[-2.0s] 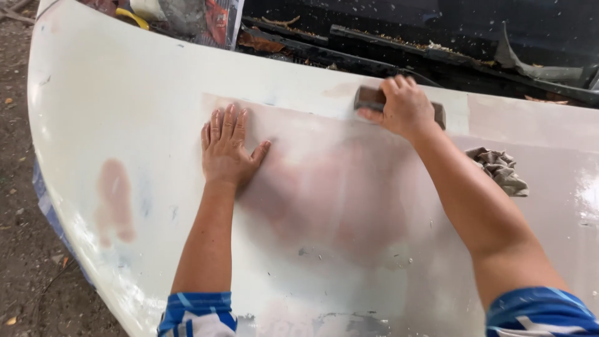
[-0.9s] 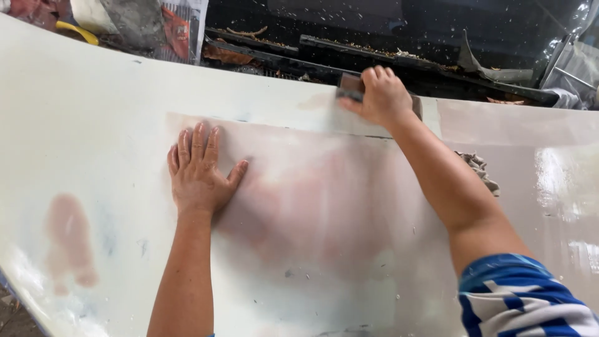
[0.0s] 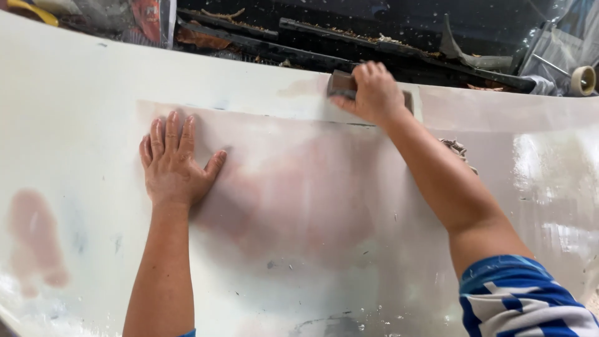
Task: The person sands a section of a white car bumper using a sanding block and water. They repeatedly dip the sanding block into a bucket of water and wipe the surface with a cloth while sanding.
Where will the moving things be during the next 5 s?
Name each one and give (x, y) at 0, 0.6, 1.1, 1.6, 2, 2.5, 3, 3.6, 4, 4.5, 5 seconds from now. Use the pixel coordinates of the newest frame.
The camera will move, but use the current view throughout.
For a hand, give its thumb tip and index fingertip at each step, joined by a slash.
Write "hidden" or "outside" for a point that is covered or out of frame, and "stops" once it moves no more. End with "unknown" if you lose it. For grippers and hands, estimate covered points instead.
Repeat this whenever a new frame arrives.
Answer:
brown sanding block: (371, 95) (342, 108) (322, 86) (325, 104) (329, 109) (338, 116) (318, 91) (317, 96) (323, 96) (338, 111) (328, 102)
left hand: (223, 156)/(190, 119) (224, 154)/(190, 116) (226, 151)/(192, 115) (227, 150)/(193, 115) (227, 151)/(194, 115) (229, 150)/(195, 114) stops
right hand: (334, 106)/(360, 85) (304, 119)/(323, 94) (282, 94)/(309, 78) (287, 107)/(311, 85) (293, 111)/(315, 89) (304, 126)/(321, 103) (278, 102)/(302, 80) (282, 104)/(306, 81) (289, 104)/(311, 83) (303, 121)/(320, 98) (292, 115)/(311, 92)

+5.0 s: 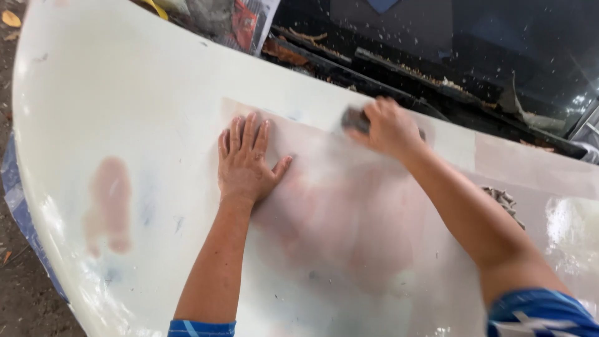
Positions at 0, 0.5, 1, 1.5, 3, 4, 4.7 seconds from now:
brown sanding block: (384, 128) (371, 99) (375, 102) (388, 135) (411, 103) (439, 150) (429, 112)
left hand: (288, 156)/(264, 118) (287, 154)/(262, 116) (286, 155)/(260, 117) (283, 155)/(259, 117) (280, 156)/(256, 119) stops
right hand: (347, 135)/(368, 116) (334, 110)/(360, 95) (339, 109)/(368, 97) (351, 134)/(375, 116) (370, 108)/(398, 97) (397, 150)/(422, 129) (389, 115)/(419, 103)

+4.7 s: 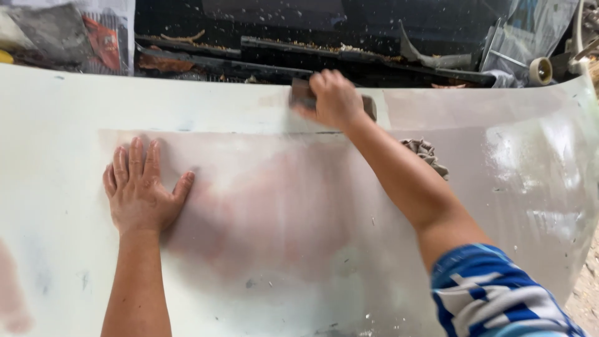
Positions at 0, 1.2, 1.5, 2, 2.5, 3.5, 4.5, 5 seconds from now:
brown sanding block: (333, 101) (327, 102) (329, 110) (331, 98) (332, 104) (319, 126) (295, 95) (296, 103)
right hand: (297, 112)/(322, 94) (292, 117)/(314, 99) (291, 120)/(312, 100) (290, 107)/(316, 88) (298, 115)/(320, 96) (283, 138)/(301, 114) (259, 109)/(283, 89) (259, 116)/(283, 98)

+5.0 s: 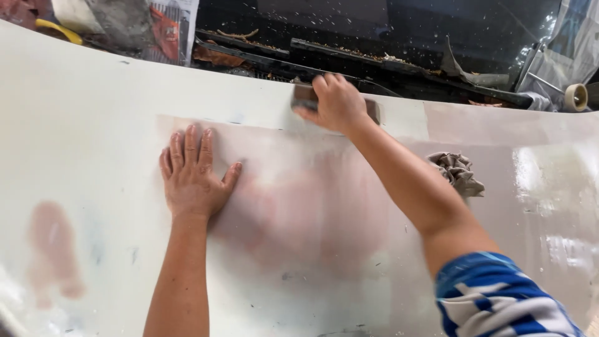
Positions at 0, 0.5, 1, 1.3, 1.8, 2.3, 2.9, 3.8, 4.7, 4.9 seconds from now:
brown sanding block: (336, 105) (341, 131) (359, 142) (371, 78) (424, 195) (432, 192) (443, 191) (383, 120) (351, 116) (362, 106)
left hand: (238, 165)/(207, 129) (239, 165)/(208, 130) (239, 165)/(208, 129) (240, 164)/(208, 128) (231, 156)/(195, 115) (339, 120)/(299, 86) (372, 137)/(359, 104) (385, 130)/(410, 108) (391, 130)/(377, 101) (393, 129)/(379, 102)
right hand: (299, 115)/(323, 99) (304, 132)/(324, 111) (325, 147)/(344, 124) (339, 73)/(364, 66) (473, 189)/(438, 169) (482, 192)/(443, 169) (484, 187)/(458, 169) (441, 175)/(429, 167) (434, 172)/(424, 168) (432, 171)/(420, 167)

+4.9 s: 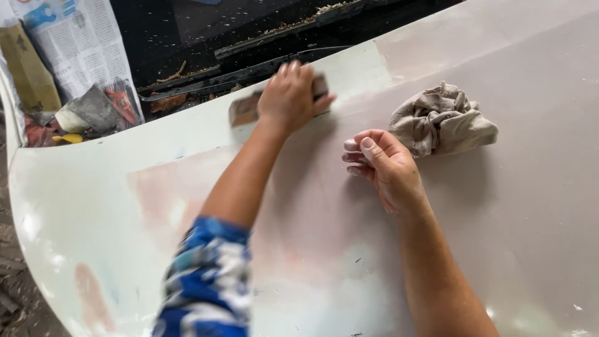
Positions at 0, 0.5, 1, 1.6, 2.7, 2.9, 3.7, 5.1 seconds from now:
brown sanding block: (279, 99) (280, 100) (277, 109) (272, 112) (270, 120) (277, 93) (282, 104) (301, 66)
left hand: (331, 102)/(302, 83) (335, 97)/(305, 79) (331, 105)/(302, 84) (332, 110)/(305, 90) (328, 118)/(302, 94) (331, 98)/(303, 74) (339, 102)/(309, 83) (363, 64)/(330, 45)
right hand: (368, 140)/(359, 139) (404, 137)/(405, 133) (412, 133)/(410, 130) (408, 133)/(406, 129) (403, 134)/(400, 131) (399, 132)/(397, 129) (397, 131)/(394, 129) (398, 126)/(392, 125)

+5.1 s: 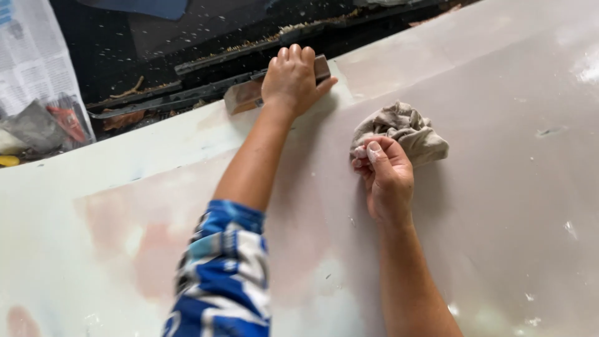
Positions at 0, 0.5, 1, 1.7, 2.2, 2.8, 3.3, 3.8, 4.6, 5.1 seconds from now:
brown sanding block: (278, 85) (293, 98) (283, 122) (307, 85) (302, 89) (278, 132) (267, 117) (260, 100) (255, 115) (171, 233)
left hand: (337, 85)/(306, 66) (351, 101)/(323, 75) (344, 121)/(317, 96) (363, 90)/(336, 68) (358, 87)/(329, 64) (336, 122)/(307, 98) (322, 115)/(293, 94) (313, 99)/(284, 82) (305, 111)/(276, 95) (232, 209)/(200, 199)
right hand: (374, 142)/(369, 141) (379, 142)/(373, 141) (380, 141)/(375, 139) (375, 144)/(369, 142) (378, 143)/(372, 140) (382, 142)/(376, 141) (384, 145)/(378, 144) (382, 147)/(378, 146) (381, 147)/(377, 145) (375, 159)/(411, 136)

